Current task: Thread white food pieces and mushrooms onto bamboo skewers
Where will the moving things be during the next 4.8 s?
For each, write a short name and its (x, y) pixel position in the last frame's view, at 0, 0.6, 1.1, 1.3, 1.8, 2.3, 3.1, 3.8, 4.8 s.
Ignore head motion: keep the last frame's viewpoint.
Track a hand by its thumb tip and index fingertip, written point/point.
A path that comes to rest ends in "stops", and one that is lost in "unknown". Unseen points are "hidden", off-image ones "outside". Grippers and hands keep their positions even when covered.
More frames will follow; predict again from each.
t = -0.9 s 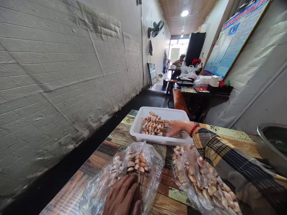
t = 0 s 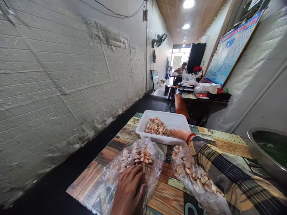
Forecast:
bunch of garlic clove skewers: (157, 127) (158, 125) (177, 113) (187, 117) (207, 154) (219, 164) (215, 162) (220, 156) (170, 119)
right hand: (170, 137)/(170, 135) (177, 128)/(176, 129) (189, 127)/(190, 133) (198, 142)/(198, 148) (227, 203)/(222, 212) outside outside (245, 211)/outside (186, 131)/(186, 132)

